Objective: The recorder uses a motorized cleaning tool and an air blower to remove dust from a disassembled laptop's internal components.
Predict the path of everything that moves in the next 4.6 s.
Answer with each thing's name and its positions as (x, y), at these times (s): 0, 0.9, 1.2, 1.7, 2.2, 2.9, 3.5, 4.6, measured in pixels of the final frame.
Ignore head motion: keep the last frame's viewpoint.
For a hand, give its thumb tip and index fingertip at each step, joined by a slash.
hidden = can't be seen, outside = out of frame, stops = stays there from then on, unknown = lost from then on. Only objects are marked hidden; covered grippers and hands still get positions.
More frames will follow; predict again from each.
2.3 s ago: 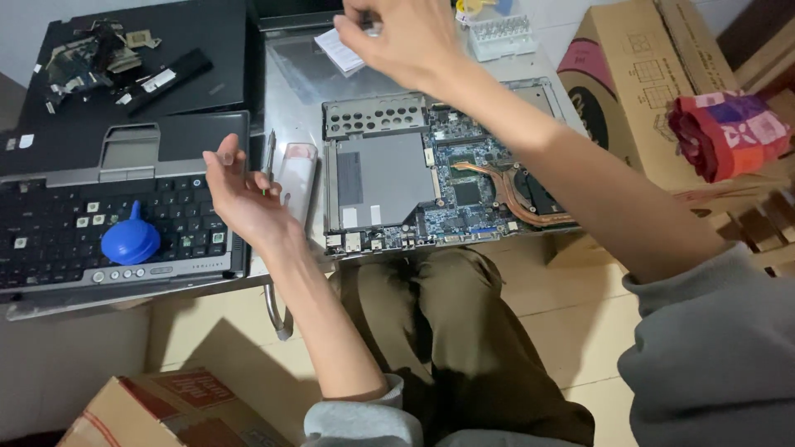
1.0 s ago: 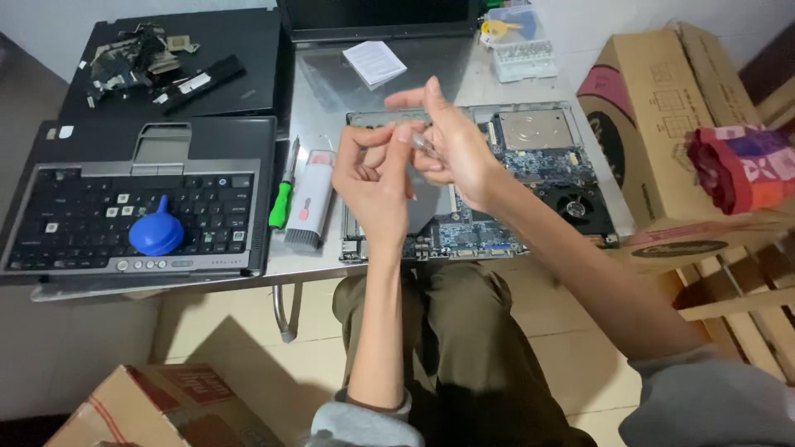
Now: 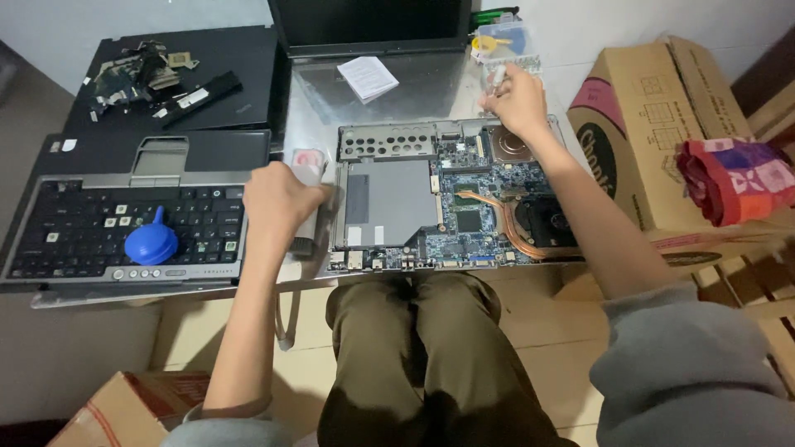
white and pink cleaning brush: (307, 199) (364, 197) (392, 223) (394, 194) (431, 133) (392, 144) (392, 129) (364, 86)
laptop chassis with exposed motherboard: (453, 195) (453, 195) (453, 195) (453, 195) (453, 195) (453, 195) (453, 195) (446, 211)
small clear spray bottle: (496, 87) (482, 98) stops
left hand: (325, 191)/(287, 193) (380, 207)/(358, 198) (407, 219)/(385, 215) (412, 203)/(394, 198) (443, 148)/(426, 140) (399, 160)/(384, 156) (404, 134)/(380, 133) (379, 100)/(358, 96)
right hand: (486, 102)/(492, 83) (471, 255)/(463, 246) (505, 274)/(503, 266) (573, 282)/(570, 271) (373, 342)/(350, 312) (379, 411)/(337, 441) (526, 298)/(500, 293) (574, 283)/(561, 296)

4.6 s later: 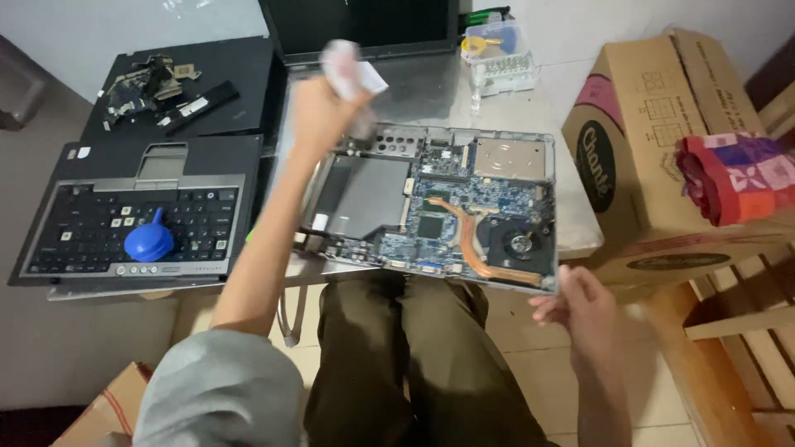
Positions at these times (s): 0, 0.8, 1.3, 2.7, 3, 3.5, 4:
white and pink cleaning brush: (348, 84) (451, 94) (379, 86) (298, 127) (313, 186) (280, 190) (290, 192)
laptop chassis with exposed motherboard: (432, 202) (414, 215) (419, 209) stops
left hand: (367, 98)/(349, 95) (441, 109)/(434, 101) (385, 89)/(373, 101) (321, 137)/(308, 140) (340, 198)/(328, 194) (310, 203)/(287, 216) (328, 207)/(302, 213)
right hand: (564, 274)/(551, 287) (491, 315)/(473, 322) (489, 317)/(468, 314) (507, 299)/(479, 284) (509, 291)/(490, 282) (507, 289)/(492, 286) (503, 287)/(490, 285)

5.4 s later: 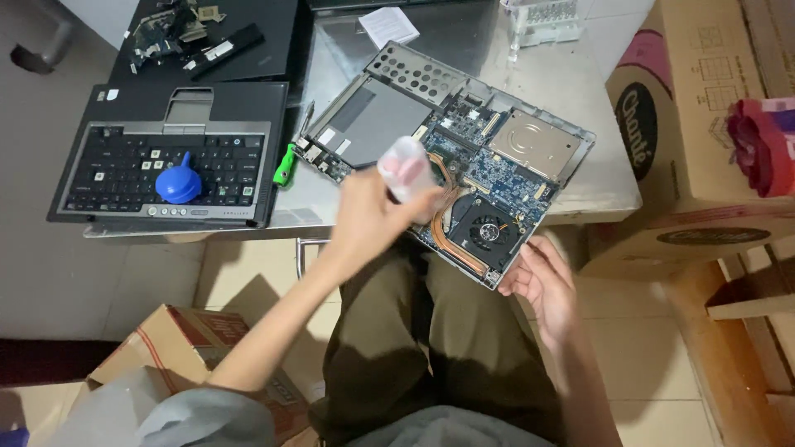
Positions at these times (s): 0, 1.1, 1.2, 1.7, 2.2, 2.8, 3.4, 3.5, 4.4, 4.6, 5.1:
white and pink cleaning brush: (411, 176) (439, 140) (426, 141) (361, 138) (399, 193) (490, 226) (515, 223) (506, 181) (484, 164) (516, 220) (485, 136)
left hand: (435, 183)/(399, 189) (461, 155)/(436, 148) (450, 158)/(421, 152) (396, 163)/(359, 168) (440, 208)/(415, 208) (518, 257)/(495, 229) (520, 243)/(506, 225) (512, 206)/(497, 190) (496, 197)/(470, 176) (526, 233)/(499, 219) (519, 170)/(492, 165)
right hand: (529, 243)/(517, 237) (528, 244)/(519, 241) (528, 246)/(519, 243) (528, 246)/(518, 242) (522, 245)/(515, 239) (532, 246)/(524, 232) (540, 242)/(520, 235) (541, 243)/(519, 237) (515, 252)/(513, 242) stops

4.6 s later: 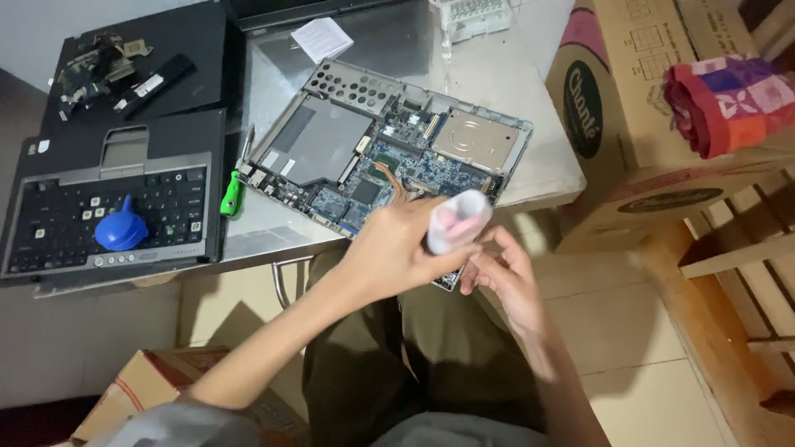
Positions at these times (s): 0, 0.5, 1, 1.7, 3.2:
white and pink cleaning brush: (456, 223) (414, 144) (317, 150) (389, 126) (526, 166)
left hand: (466, 236)/(441, 224) (452, 173)/(426, 171) (347, 163)/(329, 161) (411, 140)/(395, 129) (536, 188)/(509, 159)

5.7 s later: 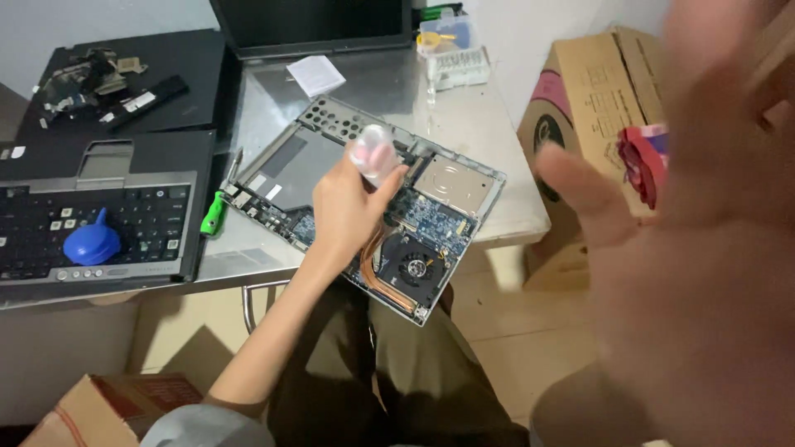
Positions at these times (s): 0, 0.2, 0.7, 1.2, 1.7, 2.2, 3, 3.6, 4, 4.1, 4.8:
white and pink cleaning brush: (376, 156) (418, 186) (480, 195) (508, 153) (406, 93) (375, 101) (400, 128) (403, 130) (407, 156) (421, 142) (373, 133)
left hand: (409, 168)/(374, 164) (444, 202)/(418, 187) (496, 209)/(467, 195) (523, 177)/(503, 162) (420, 116)/(411, 102) (406, 112)/(382, 104) (363, 160)/(355, 122) (313, 168)/(329, 145) (305, 165)/(318, 152) stops
right hand: (629, 207)/(716, 56) (505, 235)/(523, 205) (467, 260)/(485, 235) (464, 261)/(480, 240) (467, 269)/(481, 236) (463, 260)/(487, 230) (383, 134)/(410, 121) (379, 142)/(409, 134) (396, 162)/(405, 146) (403, 148)/(423, 137) (352, 150)/(377, 136)

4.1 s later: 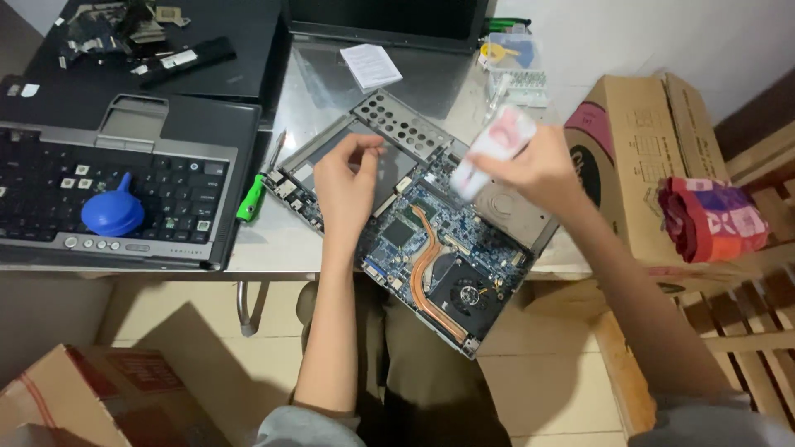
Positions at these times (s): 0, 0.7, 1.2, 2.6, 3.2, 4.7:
white and pink cleaning brush: (492, 154) (452, 138) (423, 146) (539, 150) (514, 189) (585, 155)
left hand: (370, 156)/(385, 145) (365, 155)/(380, 145) (361, 155)/(376, 145) (362, 153)/(377, 144) (364, 154)/(378, 146) (407, 182)/(405, 157)
right hand: (472, 157)/(494, 149) (426, 152)/(453, 141) (399, 153)/(430, 147) (504, 159)/(524, 150) (495, 188)/(518, 196) (564, 156)/(569, 153)

